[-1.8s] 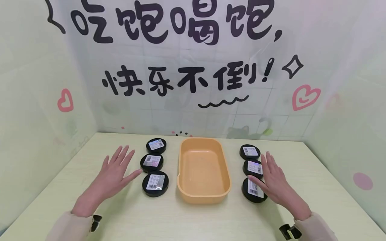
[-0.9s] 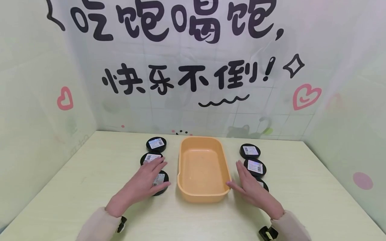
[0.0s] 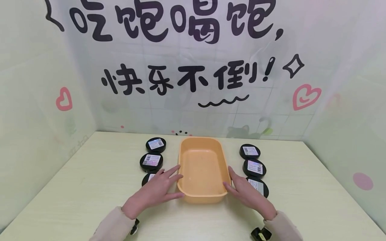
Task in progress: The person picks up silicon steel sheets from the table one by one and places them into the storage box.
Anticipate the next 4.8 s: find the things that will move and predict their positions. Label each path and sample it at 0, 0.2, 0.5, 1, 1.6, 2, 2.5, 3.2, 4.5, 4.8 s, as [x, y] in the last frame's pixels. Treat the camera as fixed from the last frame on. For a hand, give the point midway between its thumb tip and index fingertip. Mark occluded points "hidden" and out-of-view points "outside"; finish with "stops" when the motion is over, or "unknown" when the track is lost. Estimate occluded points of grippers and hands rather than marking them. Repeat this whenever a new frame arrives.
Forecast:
black round disc with white label: [256, 189] [256, 189] [256, 189] [256, 189] [256, 189] [256, 189] [254, 188] [252, 187] [236, 166] [224, 166]
right hand: [220, 173] [221, 173] [221, 172] [221, 171] [235, 176] [242, 185] [242, 186] [242, 186] [225, 164] [214, 165]

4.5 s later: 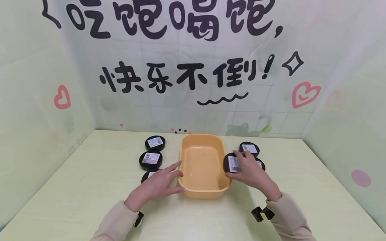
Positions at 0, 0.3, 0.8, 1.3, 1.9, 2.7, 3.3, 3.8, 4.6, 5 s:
black round disc with white label: [235, 164] [224, 164] [211, 166] [205, 169] [203, 174] stops
right hand: [225, 162] [214, 163] [201, 165] [195, 167] [193, 173] [193, 176] [194, 176] [194, 177] [195, 172] [198, 168]

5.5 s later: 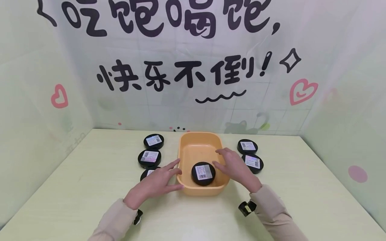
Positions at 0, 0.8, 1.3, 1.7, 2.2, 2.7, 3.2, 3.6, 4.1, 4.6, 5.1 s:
black round disc with white label: [252, 163] [252, 163] [252, 163] [252, 163] [251, 164] [251, 163] [251, 164] [250, 164] [249, 161] [242, 156] [229, 149]
right hand: [209, 157] [232, 151] [239, 151] [241, 156] [242, 162] [243, 163] [243, 164] [242, 165] [240, 161] [234, 154] [221, 148]

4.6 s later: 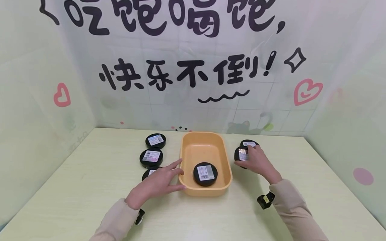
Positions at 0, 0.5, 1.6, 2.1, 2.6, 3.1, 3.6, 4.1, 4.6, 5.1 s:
black round disc with white label: [245, 157] [232, 150] [213, 145] [208, 143] [205, 143] [204, 145] [205, 148] [205, 152] stops
right hand: [237, 155] [223, 149] [204, 144] [200, 145] [196, 146] [194, 147] [195, 151] [195, 154] [195, 158] [195, 158]

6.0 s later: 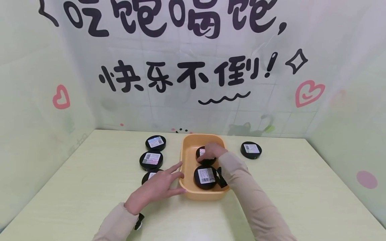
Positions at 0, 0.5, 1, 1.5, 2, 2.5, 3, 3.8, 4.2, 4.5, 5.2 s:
right hand: [197, 158] [202, 148] [211, 140] [223, 137] [233, 141] [238, 144] [241, 147] [243, 150] [243, 151] stops

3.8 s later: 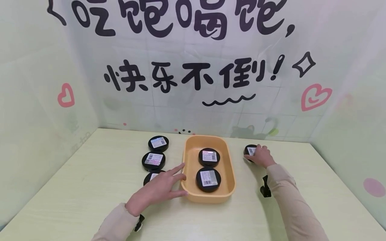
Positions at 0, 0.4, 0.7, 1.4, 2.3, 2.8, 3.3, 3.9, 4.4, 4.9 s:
black round disc with white label: [254, 153] [254, 153] [254, 154] [255, 156] [250, 151] [241, 143] [228, 139] [214, 140] [211, 143] [210, 145]
right hand: [246, 153] [247, 154] [248, 155] [247, 157] [243, 151] [234, 144] [222, 139] [208, 140] [204, 145] [202, 147]

